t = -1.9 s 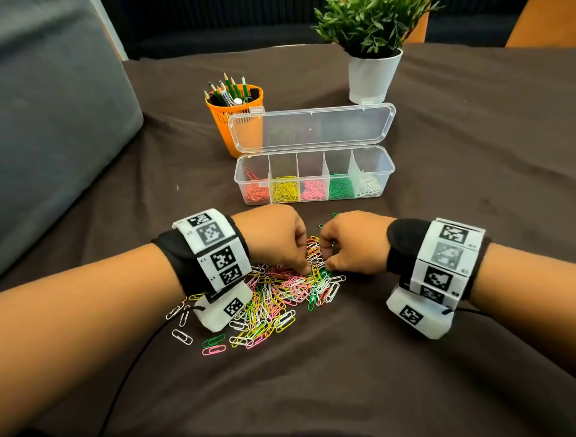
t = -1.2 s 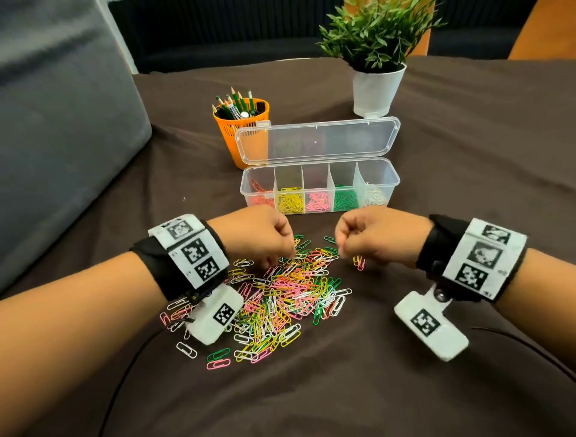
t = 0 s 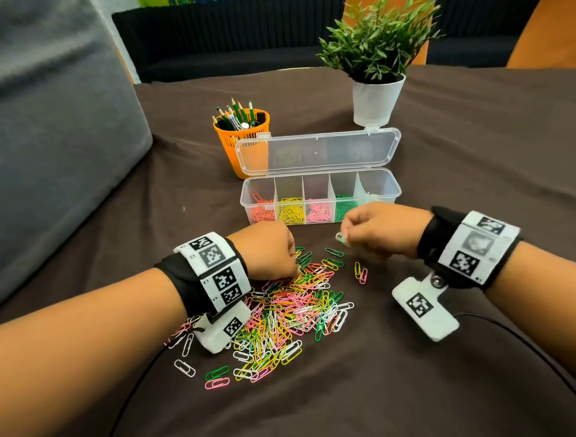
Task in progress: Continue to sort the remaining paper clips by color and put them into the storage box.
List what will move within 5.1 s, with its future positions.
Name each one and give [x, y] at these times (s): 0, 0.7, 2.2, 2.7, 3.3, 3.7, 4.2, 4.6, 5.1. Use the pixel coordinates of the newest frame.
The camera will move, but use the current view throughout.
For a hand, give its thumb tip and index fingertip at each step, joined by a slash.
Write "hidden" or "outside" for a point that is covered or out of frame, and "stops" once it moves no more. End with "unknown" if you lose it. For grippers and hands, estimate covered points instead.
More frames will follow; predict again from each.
bunch of white paper clips: [341, 238] [395, 163] hidden hidden hidden hidden hidden hidden hidden
bunch of white paper clips: hidden hidden hidden hidden hidden hidden [259, 272] [178, 254] [176, 243]
bunch of white paper clips: hidden hidden hidden hidden hidden [370, 276] [367, 282] [364, 288] [366, 271]
left hand: [299, 267]/[287, 269] [348, 163]/[352, 160] [302, 305]/[297, 310] [275, 279]/[286, 259] [278, 285]/[286, 295] [297, 308]/[303, 294] [263, 286]/[252, 283] [200, 246]/[181, 229] [200, 250]/[199, 251]
right hand: [346, 237]/[348, 241] [388, 153]/[389, 145] [353, 303]/[353, 301] [332, 310]/[343, 301] [370, 287]/[371, 276] [341, 298]/[349, 293] [348, 306]/[353, 310] [348, 305]/[354, 308] [354, 266]/[350, 256]

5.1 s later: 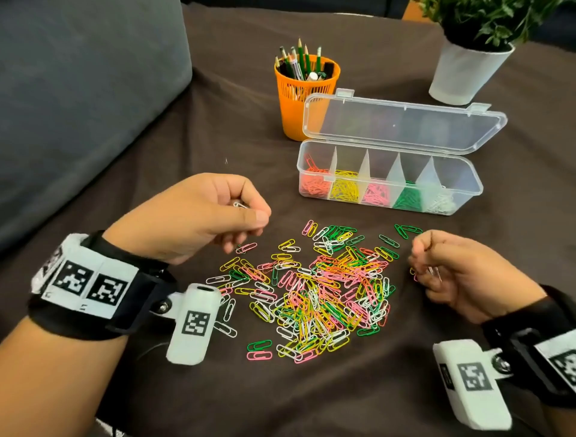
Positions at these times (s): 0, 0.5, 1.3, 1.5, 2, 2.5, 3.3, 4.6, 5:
bunch of white paper clips: [239, 205] [233, 216] [222, 232] [233, 236] [284, 234] [323, 233] [377, 182] hidden hidden
bunch of white paper clips: [434, 272] [431, 269] [428, 266] [434, 256] [450, 232] [469, 203] hidden hidden hidden
left hand: [266, 219]/[262, 218] [224, 263]/[213, 261] [232, 246]/[218, 228] [247, 234]/[253, 213] [333, 222]/[327, 228] [333, 243]/[331, 239] [394, 169]/[401, 180] [238, 231]/[239, 229] [225, 307]/[224, 293]
right hand: [417, 263]/[419, 253] [390, 293]/[393, 292] [405, 279]/[410, 283] [390, 284]/[401, 282] [397, 281]/[400, 275] [467, 195]/[473, 190] [474, 132]/[462, 142] [377, 231]/[378, 229] [376, 224]/[386, 223]

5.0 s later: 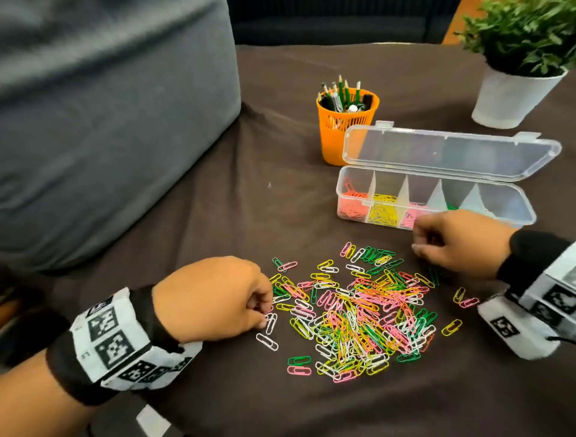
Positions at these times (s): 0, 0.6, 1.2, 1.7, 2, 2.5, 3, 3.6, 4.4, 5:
bunch of white paper clips: hidden [272, 350] [264, 278] hidden hidden hidden [235, 293] [235, 280] [234, 262] hidden
bunch of white paper clips: hidden hidden [375, 200] hidden hidden hidden hidden hidden hidden [383, 216]
left hand: [269, 321]/[267, 308] [269, 345]/[272, 335] [264, 285]/[290, 275] [259, 293]/[256, 291] [273, 319]/[268, 300] [268, 302]/[253, 298] [246, 280]/[266, 297] [288, 320]/[280, 308] [261, 248]/[244, 264] [308, 314]/[314, 305]
right hand: [416, 249]/[427, 249] [353, 259]/[359, 252] [378, 212]/[364, 197] [358, 199]/[350, 219] [305, 273]/[305, 274] [296, 268]/[304, 273] [288, 273]/[294, 277] [295, 275]/[302, 277] [343, 249]/[350, 248] [375, 204]/[375, 204]

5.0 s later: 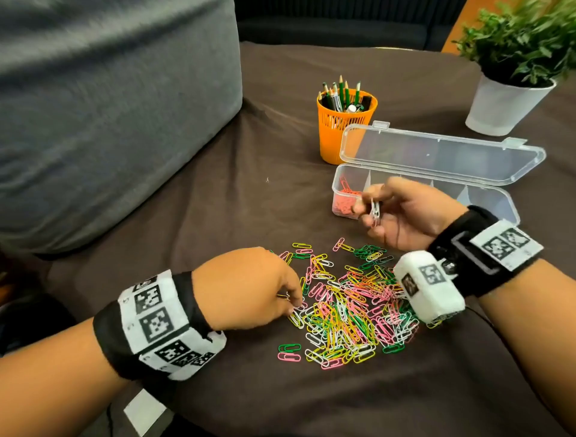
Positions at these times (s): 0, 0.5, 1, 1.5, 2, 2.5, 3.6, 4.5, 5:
bunch of white paper clips: hidden hidden hidden hidden [452, 181] [488, 179] hidden hidden hidden
bunch of white paper clips: [375, 212] [464, 197] [479, 214] [491, 214] hidden hidden hidden hidden hidden
left hand: [300, 302]/[306, 295] [305, 316]/[293, 300] [296, 284]/[288, 280] [292, 299]/[282, 294] [470, 170]/[485, 169] [503, 144]/[507, 155] [317, 279]/[300, 267] [305, 277]/[289, 272] [287, 254]/[301, 243]
right hand: [368, 200]/[369, 200] [495, 149]/[453, 168] [514, 180]/[472, 183] [510, 181]/[490, 188] [513, 156]/[500, 171] [529, 174]/[519, 168] [325, 263]/[333, 257] [344, 272]/[347, 277] [383, 236]/[368, 220]

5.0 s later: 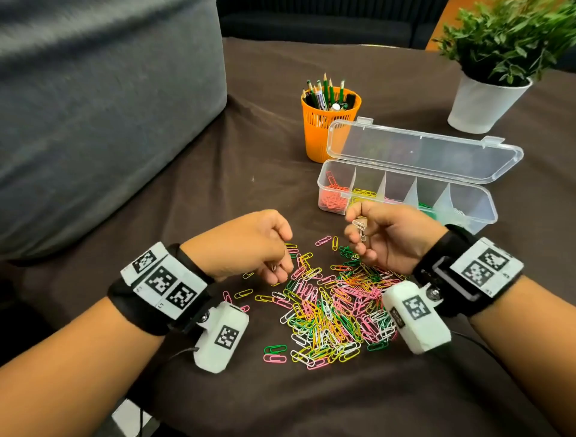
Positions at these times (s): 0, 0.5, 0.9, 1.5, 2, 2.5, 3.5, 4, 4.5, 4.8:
bunch of white paper clips: [274, 267] hidden hidden hidden hidden [261, 244] [243, 250] [233, 253] [320, 226] [366, 212]
bunch of white paper clips: [361, 229] hidden hidden hidden [365, 234] [397, 223] hidden hidden [370, 229] [523, 184]
left hand: [271, 254]/[286, 244] [301, 279]/[288, 277] [301, 281]/[290, 275] [292, 274]/[282, 274] [295, 282]/[293, 270] [283, 238]/[281, 229] [256, 296]/[249, 294] [230, 273]/[241, 248] [263, 245]/[228, 274] [373, 172]/[383, 193]
right hand: [367, 235]/[352, 219] [319, 258]/[322, 267] [339, 249]/[339, 251] [338, 257]/[348, 254] [355, 250]/[363, 247] [397, 236]/[395, 214] [283, 279]/[289, 278] [273, 295]/[283, 282] [364, 224]/[364, 225] [540, 153]/[544, 166]

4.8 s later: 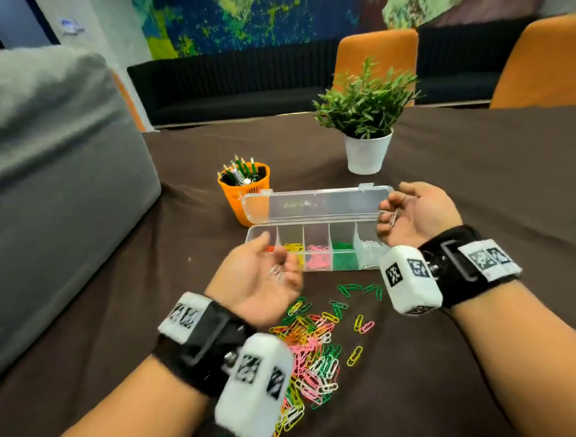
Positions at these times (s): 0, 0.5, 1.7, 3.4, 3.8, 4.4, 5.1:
bunch of white paper clips: [276, 273] [363, 219] hidden hidden hidden hidden hidden
bunch of white paper clips: hidden hidden hidden [339, 351] hidden hidden [341, 305]
left hand: [276, 236]/[283, 253] [350, 176]/[379, 210] [241, 433]/[252, 421] [240, 427]/[227, 428] outside/[228, 426] [233, 425]/[213, 430] [202, 335]/[186, 359]
right hand: [397, 190]/[400, 200] [377, 204]/[374, 206] [342, 367]/[328, 365] [351, 375]/[334, 362] [331, 385]/[340, 385] [337, 368]/[336, 361] [339, 300]/[333, 298]

